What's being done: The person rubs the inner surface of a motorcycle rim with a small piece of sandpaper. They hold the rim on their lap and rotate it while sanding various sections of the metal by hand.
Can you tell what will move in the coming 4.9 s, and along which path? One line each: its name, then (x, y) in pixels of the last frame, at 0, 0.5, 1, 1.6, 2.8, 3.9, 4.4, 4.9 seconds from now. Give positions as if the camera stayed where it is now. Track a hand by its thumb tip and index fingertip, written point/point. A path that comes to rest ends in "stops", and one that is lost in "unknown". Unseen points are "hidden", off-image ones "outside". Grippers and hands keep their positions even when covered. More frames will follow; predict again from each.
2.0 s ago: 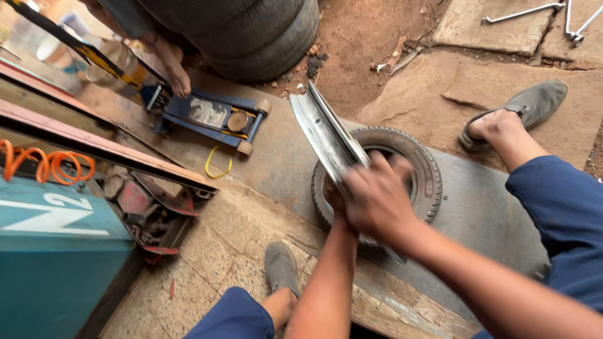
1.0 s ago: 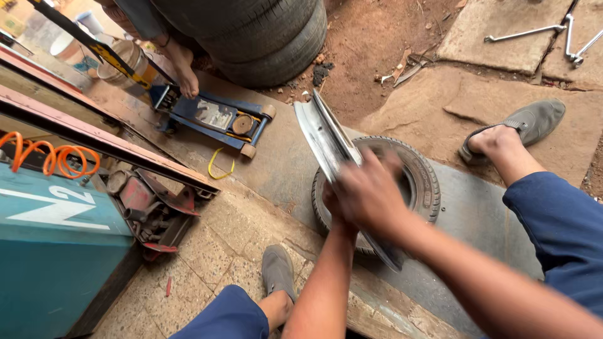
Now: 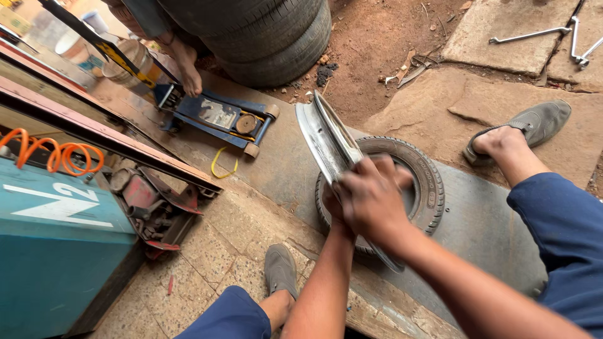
silver motorcycle wheel rim: (352, 181) (351, 182) (351, 180) (358, 182) (357, 171) (358, 168) (358, 165) (355, 162)
left hand: (332, 174)/(347, 163) (325, 175)/(343, 163) (329, 177)/(345, 167) (331, 179)/(347, 172) (351, 168)/(351, 165) (344, 164)/(355, 161) (346, 160)/(358, 155) (328, 165)/(350, 154)
right hand: (342, 187)/(343, 185) (340, 195)/(343, 192) (339, 205)/(347, 201) (325, 161)/(334, 162) (357, 188)/(364, 188) (358, 173)/(362, 172) (360, 180)/(364, 175) (359, 184)/(361, 174)

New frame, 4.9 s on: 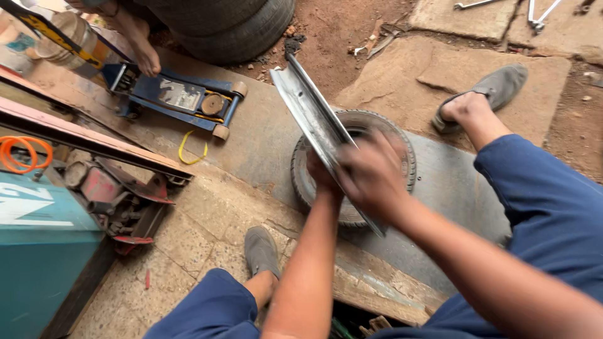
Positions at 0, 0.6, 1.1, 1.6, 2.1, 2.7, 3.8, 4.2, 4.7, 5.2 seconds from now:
silver motorcycle wheel rim: (334, 146) (344, 152) (345, 154) (341, 155) (338, 153) (341, 155) (341, 152) (342, 153) (342, 154) (340, 148)
small dark piece of sandpaper: hidden (372, 211) (372, 211) (367, 202) (360, 193) hidden hidden hidden hidden hidden
left hand: (308, 150)/(329, 138) (334, 149)/(339, 146) (317, 152)/(335, 147) (318, 152)/(340, 147) (318, 149)/(337, 145) (324, 148)/(341, 141) (322, 148)/(335, 147) (325, 148)/(335, 150) (320, 152)/(335, 151) (319, 150)/(335, 146)
right hand: (340, 168)/(340, 159) (365, 207)/(366, 201) (368, 206)/(368, 199) (364, 208)/(366, 200) (356, 196)/(359, 192) (335, 155)/(340, 151) (350, 203)/(348, 184) (342, 201)/(340, 176) (350, 211)/(338, 184) (357, 204)/(352, 192)

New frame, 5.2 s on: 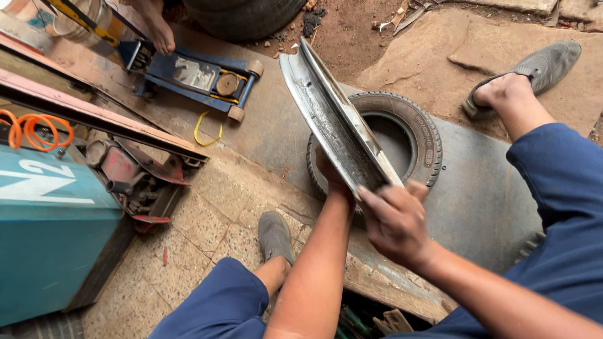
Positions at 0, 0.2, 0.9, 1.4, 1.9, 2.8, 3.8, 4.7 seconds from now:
silver motorcycle wheel rim: (346, 136) (336, 128) (339, 129) (339, 133) (341, 131) (342, 130) (345, 134) (348, 143)
right hand: (361, 198)/(356, 186) (328, 155)/(329, 143) (346, 179)/(346, 171) (347, 182)/(345, 169) (347, 181)/(348, 174) (352, 183)/(353, 177) (359, 191)/(359, 186) (317, 128)/(321, 127)

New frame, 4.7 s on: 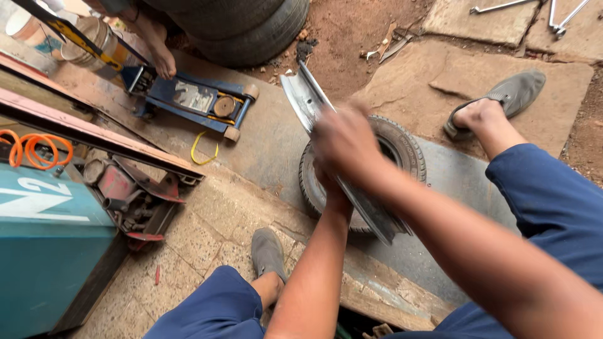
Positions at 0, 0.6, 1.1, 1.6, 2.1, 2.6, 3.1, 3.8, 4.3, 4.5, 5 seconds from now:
silver motorcycle wheel rim: (345, 153) (337, 147) (339, 148) (339, 148) (337, 147) (339, 147) (337, 144) (339, 144) (343, 146) (339, 139) (339, 141)
small dark piece of sandpaper: hidden hidden hidden hidden hidden (348, 178) (348, 171) (340, 152) (328, 132) (351, 177) (345, 159)
right hand: (318, 136)/(321, 135) (358, 199)/(356, 192) (354, 203)/(354, 190) (354, 196)/(353, 184) (341, 164)/(343, 161) (351, 188)/(352, 176) (353, 178)/(356, 174) (337, 154)/(342, 152) (328, 142)/(335, 139) (348, 180)/(351, 171) (339, 163)/(344, 155)

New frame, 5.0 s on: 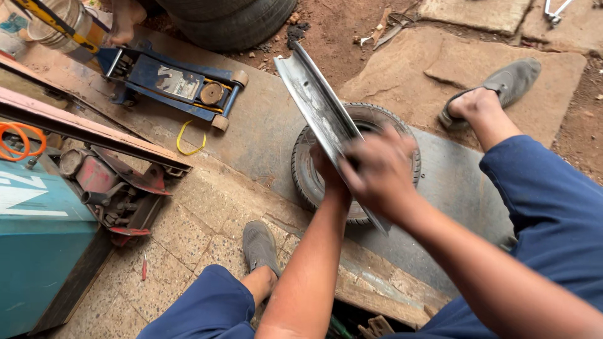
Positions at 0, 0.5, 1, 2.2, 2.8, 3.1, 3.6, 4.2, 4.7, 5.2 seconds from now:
silver motorcycle wheel rim: (337, 137) (340, 139) (339, 141) (336, 135) (340, 145) (347, 157) (348, 155) (352, 153) (352, 136) (354, 144)
small dark piece of sandpaper: (348, 158) (330, 132) (318, 125) hidden hidden hidden (435, 184) (418, 189) (423, 201) (415, 192)
left hand: (318, 142)/(335, 138) (318, 143)/(337, 137) (318, 144)/(336, 135) (319, 146)/(335, 141) (324, 145)/(340, 144) (324, 151)/(341, 147) (321, 154)/(338, 145) (333, 157)/(350, 150) (330, 156)/(346, 150) (323, 144)/(339, 138)
right hand: (342, 163)/(346, 154) (327, 139)/(330, 132) (323, 133)/(330, 134) (351, 176)/(353, 166) (357, 177)/(356, 167) (296, 82)/(300, 86) (438, 192)/(437, 186) (417, 194)/(419, 192) (416, 205)/(418, 205) unknown

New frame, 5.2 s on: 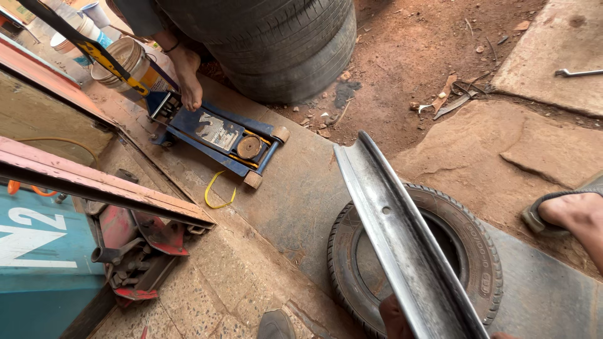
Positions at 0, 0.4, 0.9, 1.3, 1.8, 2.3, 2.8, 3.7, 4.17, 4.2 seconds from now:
silver motorcycle wheel rim: (410, 256) (400, 244) (407, 253) (411, 256) (408, 261) (414, 270) (415, 273) (412, 283) stops
small dark piece of sandpaper: (483, 318) (476, 312) (503, 322) (505, 322) (511, 330) (510, 328) (511, 327) (511, 338) outside outside
left hand: (368, 248)/(389, 243) (378, 264)/(399, 259) (379, 256)/(401, 249) (380, 257)/(399, 249) (379, 256)/(396, 246) (379, 258)/(397, 249) (389, 261)/(399, 252) (379, 272)/(392, 264) (389, 275)/(397, 265) (394, 277)/(399, 267)

